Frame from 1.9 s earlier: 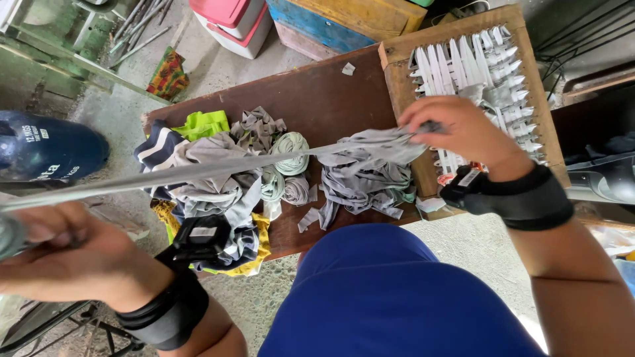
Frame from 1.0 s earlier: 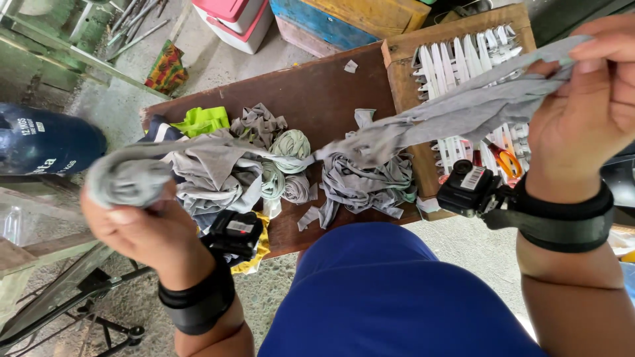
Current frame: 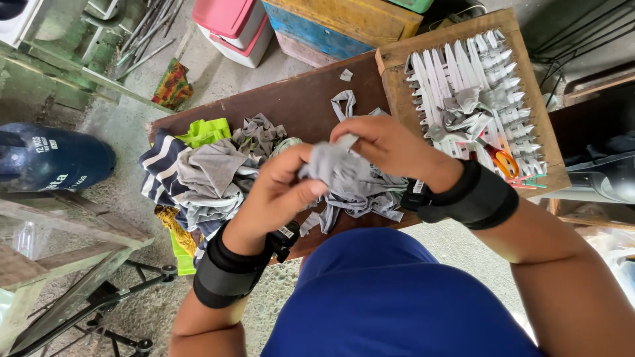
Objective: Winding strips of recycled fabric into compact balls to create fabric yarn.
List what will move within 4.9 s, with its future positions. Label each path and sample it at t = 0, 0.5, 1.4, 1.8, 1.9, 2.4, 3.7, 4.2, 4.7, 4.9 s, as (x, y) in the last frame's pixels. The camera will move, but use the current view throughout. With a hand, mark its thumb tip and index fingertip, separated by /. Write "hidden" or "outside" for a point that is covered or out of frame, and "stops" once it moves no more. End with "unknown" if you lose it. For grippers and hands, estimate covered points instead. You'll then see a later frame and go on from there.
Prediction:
grey fabric yarn ball: (335, 169) (351, 169) (325, 132) (356, 162) (340, 153) (355, 163) (336, 142) (330, 144) (322, 127) (313, 123)
long loose grey fabric strip: (369, 164) (377, 167) (358, 159) (376, 151) (373, 165) (378, 155) (368, 161) (359, 167) (363, 150) (355, 150)
left hand: (325, 191)/(332, 173) (341, 188)/(334, 166) (321, 157)/(319, 138) (337, 180)/(333, 159) (330, 174)/(326, 154) (334, 175)/(334, 154) (337, 166)/(325, 119) (329, 153)/(322, 123) (313, 142)/(300, 96) (309, 137)/(302, 104)
right hand: (347, 143)/(337, 141) (354, 148)/(350, 136) (347, 158)/(346, 152) (353, 124)/(351, 117) (344, 134)/(338, 127) (349, 126)/(348, 118) (347, 118)/(346, 123) (340, 150)/(345, 139) (335, 156)/(334, 147) (341, 167)/(345, 157)

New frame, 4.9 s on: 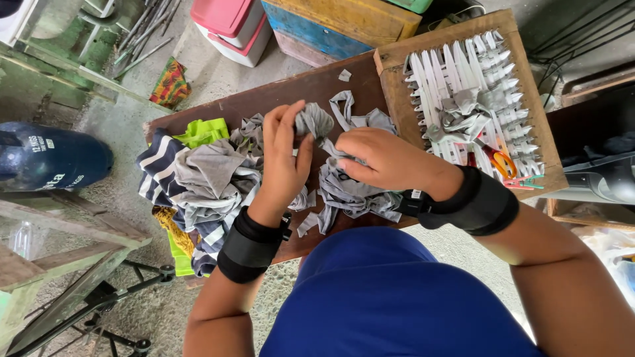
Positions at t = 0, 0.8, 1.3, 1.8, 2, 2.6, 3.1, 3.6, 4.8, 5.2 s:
grey fabric yarn ball: (314, 122) (351, 142) (354, 138) (351, 145) (345, 141) (336, 129) (341, 146) (345, 152) (348, 166) (350, 165)
long loose grey fabric strip: (355, 149) (371, 163) (370, 168) (370, 172) (367, 166) (368, 142) (367, 159) (372, 160) stops
left hand: (309, 136)/(302, 103) (352, 173)/(340, 129) (349, 167)/(334, 123) (367, 176)/(335, 137) (351, 164)/(330, 136) (336, 147)/(322, 122) (333, 161)/(330, 137) (342, 171)/(333, 132) (331, 184)/(338, 131) (331, 184)/(346, 134)
right hand: (341, 166)/(345, 155) (355, 117)/(355, 114) (364, 118)/(365, 112) (359, 128)/(365, 119) (356, 131)/(358, 120) (340, 171)/(340, 163) (347, 125)/(349, 120) (353, 126)/(352, 121) (357, 131)/(351, 138) (364, 129)/(361, 135)

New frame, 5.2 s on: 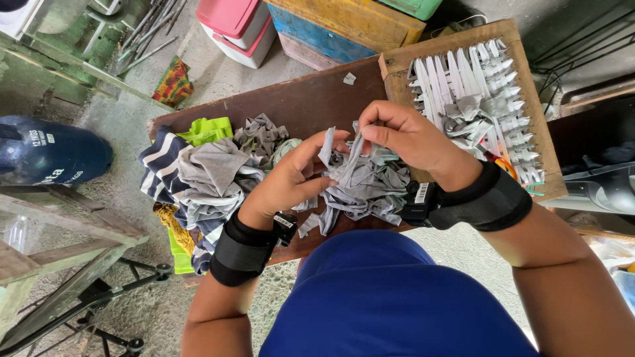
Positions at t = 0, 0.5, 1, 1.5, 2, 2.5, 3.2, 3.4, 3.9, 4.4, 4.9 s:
grey fabric yarn ball: (350, 167) (352, 153) (354, 155) (326, 139) (343, 154) (321, 134) (301, 122) (346, 159) (330, 136) (349, 159) (322, 136)
long loose grey fabric strip: (375, 161) (373, 170) (373, 176) (363, 149) (373, 168) (357, 153) (354, 150) (371, 173) (363, 151) (376, 170) (366, 144)
left hand: (331, 185)/(346, 136) (336, 165)/(335, 133) (347, 178)/(342, 144) (329, 160)/(318, 122) (338, 181)/(333, 133) (315, 151)/(318, 112) (309, 141)/(285, 111) (334, 171)/(331, 130) (329, 154)/(315, 117) (347, 183)/(345, 139) (338, 165)/(309, 113)
right hand: (365, 131)/(362, 136) (354, 126)/(353, 125) (355, 129)/(355, 129) (350, 177)/(351, 167) (348, 135)/(337, 127) (356, 169)/(359, 158) (345, 173)/(346, 164) (348, 144)/(350, 136) (360, 172)/(360, 160) (354, 140)/(350, 133) (345, 179)/(350, 172)

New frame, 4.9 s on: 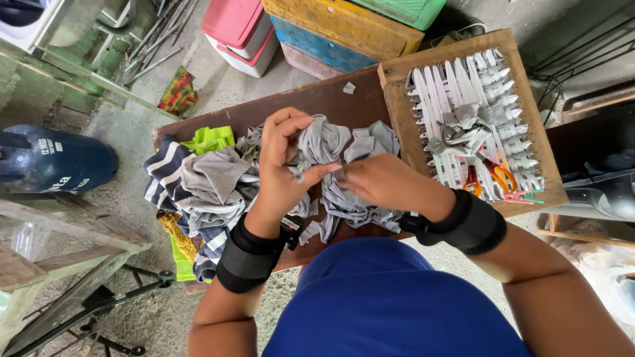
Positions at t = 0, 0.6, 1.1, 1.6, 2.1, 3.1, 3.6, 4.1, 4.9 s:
grey fabric yarn ball: (322, 141) (359, 178) (269, 124) (355, 177) (309, 153) (326, 162) (338, 167) (349, 193) (336, 143)
long loose grey fabric strip: (367, 149) (369, 156) (363, 159) (378, 167) (357, 154) (362, 161) (372, 172) (363, 148) (362, 167)
left hand: (338, 169)/(310, 118) (356, 206)/(348, 145) (299, 142)/(263, 109) (352, 204)/(350, 152) (307, 174)/(305, 136) (336, 177)/(323, 133) (325, 188)/(325, 142) (335, 208)/(352, 175) (330, 158)/(329, 121)
right hand: (346, 184)/(351, 177) (353, 142)/(352, 136) (363, 186)/(374, 180) (352, 124)/(351, 119) (343, 194)/(348, 183) (348, 176)/(342, 163) (348, 154)/(337, 149) (356, 122)/(361, 124) (340, 142)/(345, 132)

